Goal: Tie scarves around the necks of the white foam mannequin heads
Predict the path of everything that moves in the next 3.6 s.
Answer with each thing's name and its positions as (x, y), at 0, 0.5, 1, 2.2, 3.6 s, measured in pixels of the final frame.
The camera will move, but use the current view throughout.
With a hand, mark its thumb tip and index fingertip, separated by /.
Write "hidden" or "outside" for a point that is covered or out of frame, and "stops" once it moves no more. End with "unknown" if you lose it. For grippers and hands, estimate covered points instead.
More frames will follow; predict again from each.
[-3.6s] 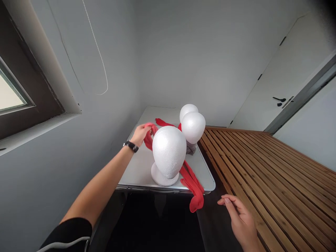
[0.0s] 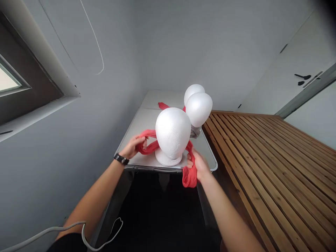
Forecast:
red scarf: (190, 155) (162, 165) (162, 166) (170, 166) (178, 166)
left hand: (145, 138)/(147, 142) (170, 163)/(170, 161) unknown
right hand: (190, 147)/(191, 153) (172, 165)/(177, 161) (153, 174)/(158, 158) (178, 177)/(181, 170) (173, 139)/(192, 117)

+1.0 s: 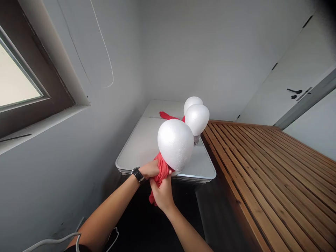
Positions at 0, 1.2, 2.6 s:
red scarf: (162, 171) (170, 172) (177, 172)
right hand: (153, 178)/(158, 164) (177, 182)/(180, 177) (172, 145)/(190, 125)

